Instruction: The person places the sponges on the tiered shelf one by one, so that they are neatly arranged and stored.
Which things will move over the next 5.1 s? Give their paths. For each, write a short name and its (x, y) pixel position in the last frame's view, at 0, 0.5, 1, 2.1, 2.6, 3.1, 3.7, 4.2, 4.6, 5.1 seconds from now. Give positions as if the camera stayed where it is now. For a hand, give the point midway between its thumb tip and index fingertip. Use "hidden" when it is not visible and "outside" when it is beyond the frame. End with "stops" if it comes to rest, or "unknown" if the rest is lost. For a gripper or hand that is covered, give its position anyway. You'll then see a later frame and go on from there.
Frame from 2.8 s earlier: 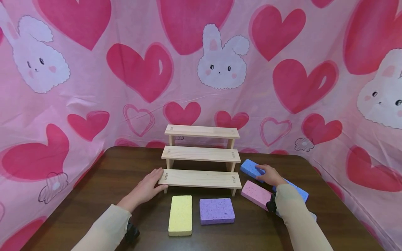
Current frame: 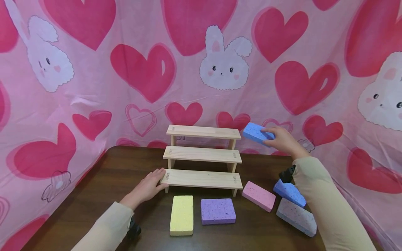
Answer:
blue sponge: (259, 134) (245, 127) (229, 123) (208, 123) (199, 127) (193, 129) (191, 131) stops
right hand: (263, 136) (250, 129) (234, 125) (212, 126) (203, 129) (196, 131) stops

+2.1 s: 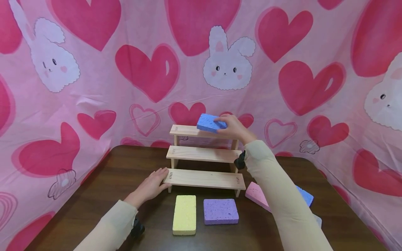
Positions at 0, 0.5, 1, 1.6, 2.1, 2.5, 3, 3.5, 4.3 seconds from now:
blue sponge: (211, 123) (202, 127) (196, 129) (194, 131) (193, 131) (195, 129) (193, 128) stops
right hand: (215, 126) (206, 129) (199, 131) stops

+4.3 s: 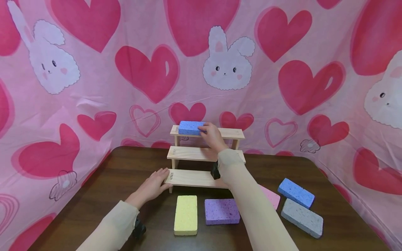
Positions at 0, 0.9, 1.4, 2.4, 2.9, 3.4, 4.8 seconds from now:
right hand: (198, 130) (201, 129) (207, 135) (227, 147) (241, 153) (253, 158) (284, 173)

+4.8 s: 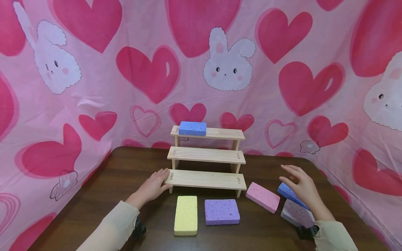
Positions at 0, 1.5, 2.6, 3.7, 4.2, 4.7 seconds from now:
blue sponge: (295, 195) (295, 194) (296, 193) (296, 186) (291, 177) (281, 166)
right hand: (284, 173) (300, 197) (301, 199) (301, 191) (296, 180) (287, 170)

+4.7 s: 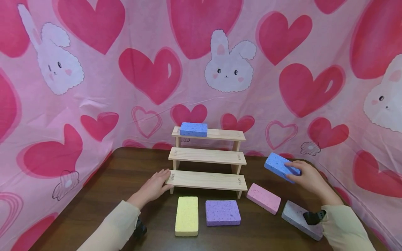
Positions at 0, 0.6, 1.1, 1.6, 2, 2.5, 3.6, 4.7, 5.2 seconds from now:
blue sponge: (282, 167) (273, 160) (265, 153) (258, 147) (252, 141) (243, 134) (227, 131) stops
right hand: (288, 171) (278, 163) (271, 157) (263, 150) (257, 143) (248, 137) (231, 134) stops

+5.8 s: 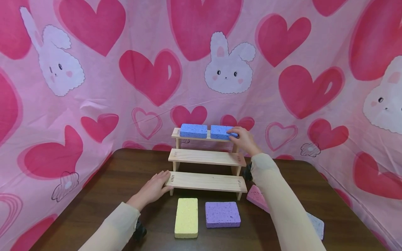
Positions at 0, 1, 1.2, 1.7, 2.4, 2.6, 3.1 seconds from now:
right hand: (229, 135) (234, 139) (235, 142) (240, 149) (250, 162) (255, 168) (263, 182)

